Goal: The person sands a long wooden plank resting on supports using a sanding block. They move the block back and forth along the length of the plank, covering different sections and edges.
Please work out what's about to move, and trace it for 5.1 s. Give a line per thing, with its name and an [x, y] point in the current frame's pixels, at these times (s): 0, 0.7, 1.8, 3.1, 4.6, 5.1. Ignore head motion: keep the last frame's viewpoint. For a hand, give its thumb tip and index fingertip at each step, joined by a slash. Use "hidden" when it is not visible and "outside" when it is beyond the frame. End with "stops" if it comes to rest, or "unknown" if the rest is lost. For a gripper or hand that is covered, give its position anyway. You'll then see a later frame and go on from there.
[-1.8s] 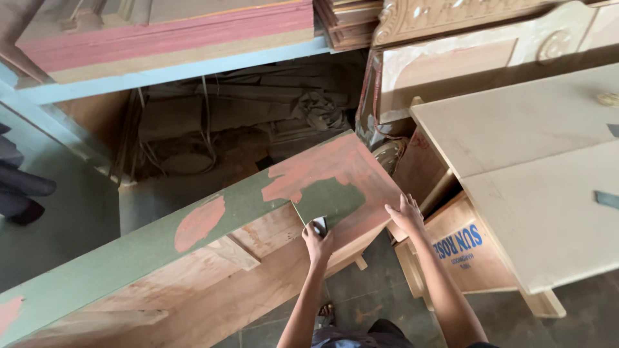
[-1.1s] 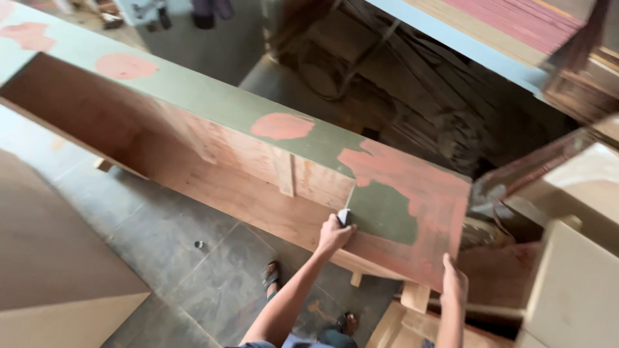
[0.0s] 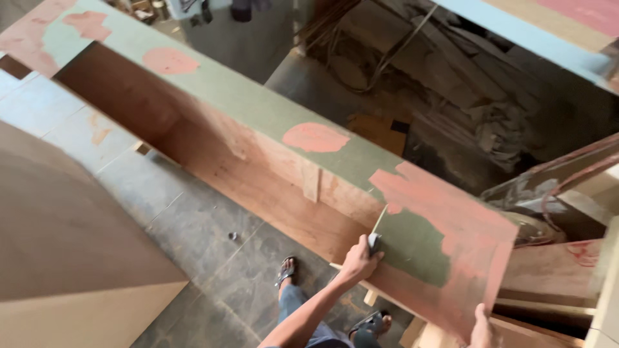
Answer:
long green wooden furniture frame with pink putty patches: [266, 140] [306, 155] [335, 152] [320, 143] stops
flat grey sanding block: [373, 243] [388, 257] [383, 259] [521, 310] hidden hidden
left hand: [380, 254]/[366, 245] [398, 269]/[384, 255] [393, 272]/[381, 258] [509, 307]/[509, 305] [517, 303]/[521, 283] [514, 300]/[517, 280]
right hand: [481, 295]/[476, 304] [506, 317]/[507, 315] outside [520, 324]/[518, 312] outside/[495, 340] [496, 342]/[508, 330]

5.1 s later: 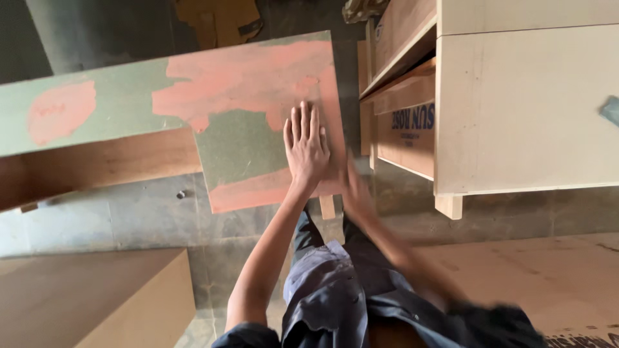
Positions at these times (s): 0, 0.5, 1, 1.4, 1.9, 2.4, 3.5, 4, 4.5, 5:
flat grey sanding block: hidden hidden hidden hidden hidden [354, 184] [341, 101] [343, 81] [361, 70] [348, 79]
left hand: [321, 132]/[311, 110] [324, 130]/[313, 109] [325, 132]/[313, 111] [323, 134]/[311, 113] [325, 136]/[312, 119] [322, 132]/[308, 113] [328, 131]/[313, 110] [330, 129]/[316, 107] stops
right hand: [343, 168]/[347, 147] [347, 172]/[348, 157] [347, 169]/[351, 151] [346, 159]/[351, 148] [347, 167]/[349, 159] [351, 191]/[357, 170] [333, 109]/[342, 82] [332, 83]/[340, 58] [346, 89]/[354, 71] [338, 66]/[343, 49]

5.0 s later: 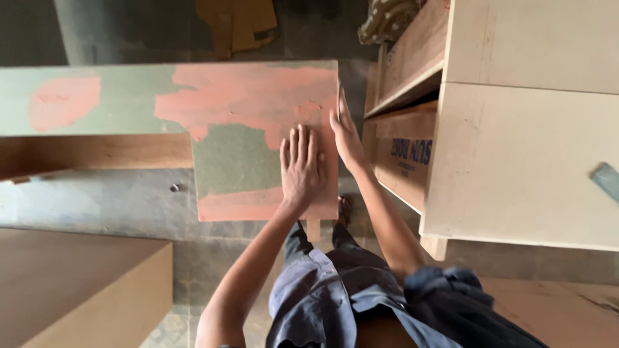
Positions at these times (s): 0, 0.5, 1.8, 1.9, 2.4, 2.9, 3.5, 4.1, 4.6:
flat grey sanding block: [339, 102] [337, 77] [326, 48] [332, 60] hidden hidden hidden [374, 235] [352, 222]
left hand: [318, 153]/[307, 129] [318, 150]/[308, 126] [316, 148]/[308, 124] [317, 151]/[309, 127] [320, 153]/[309, 128] [319, 160]/[310, 136] [317, 167]/[309, 141] [350, 193]/[352, 186] [342, 168]/[348, 157]
right hand: [330, 90]/[339, 71] [326, 80]/[338, 60] [325, 74]/[334, 51] [325, 79]/[334, 59] [331, 159]/[343, 142] [333, 194]/[340, 173] [328, 194]/[342, 169] [366, 250]/[374, 230] [345, 224]/[352, 207]

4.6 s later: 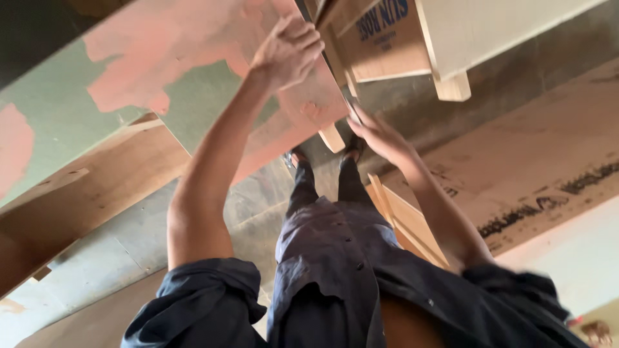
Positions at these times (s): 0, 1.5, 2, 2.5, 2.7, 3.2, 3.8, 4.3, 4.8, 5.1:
flat grey sanding block: [352, 111] outside [315, 11] [344, 70] [340, 74] [330, 85] [315, 99] outside [142, 4] [164, 13]
left hand: [318, 57]/[319, 42] [277, 16]/outside outside outside outside outside [312, 119]/[317, 79] outside [128, 15]/outside [164, 3]/outside
right hand: [347, 115]/[345, 99] outside outside [336, 88]/[339, 51] [305, 16]/outside [366, 117]/[367, 93] [328, 99]/[320, 96] [193, 0]/outside outside outside

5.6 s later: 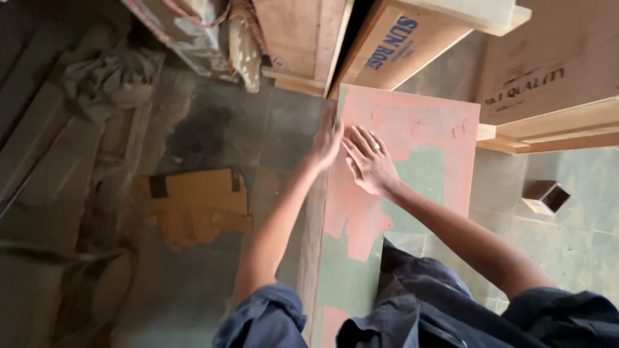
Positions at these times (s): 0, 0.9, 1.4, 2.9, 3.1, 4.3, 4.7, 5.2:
flat grey sanding block: [335, 124] [331, 179] [333, 174] [322, 187] [333, 132] [312, 200] [287, 223] hidden
left hand: [342, 127]/[335, 111] [339, 169]/[330, 150] [342, 169]/[332, 145] [327, 168]/[323, 151] [337, 143]/[329, 130] [319, 211]/[307, 198] [300, 229]/[293, 222] [294, 249]/[286, 237]
right hand: [349, 165]/[345, 144] [350, 167]/[345, 146] [348, 178]/[344, 155] [346, 155]/[345, 134] [344, 153]/[342, 133] [334, 130]/[332, 109] [323, 127]/[321, 109] [295, 182]/[284, 181]

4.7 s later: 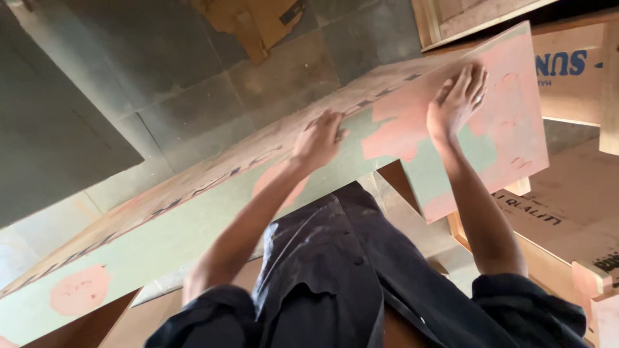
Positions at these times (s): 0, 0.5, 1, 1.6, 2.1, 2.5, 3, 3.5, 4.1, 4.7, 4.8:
flat grey sanding block: [334, 116] hidden hidden [304, 120] [293, 123] hidden hidden hidden hidden [410, 77] hidden
left hand: [339, 133]/[338, 121] [317, 142]/[321, 125] [318, 140]/[309, 126] [320, 138]/[317, 124] [283, 149]/[271, 127] [230, 166]/[225, 155] [229, 161]/[223, 150] [270, 154]/[257, 141] [331, 123]/[317, 108] [344, 117]/[332, 112] [347, 119]/[334, 114]
right hand: [449, 81]/[467, 66] [376, 95]/[371, 83] [381, 88]/[375, 77] [375, 86]/[372, 76] [316, 114]/[298, 107] [293, 132]/[283, 120] [294, 136]/[310, 112] [326, 125]/[342, 101] [368, 115]/[372, 93] [385, 112]/[395, 88] [424, 82]/[433, 66]

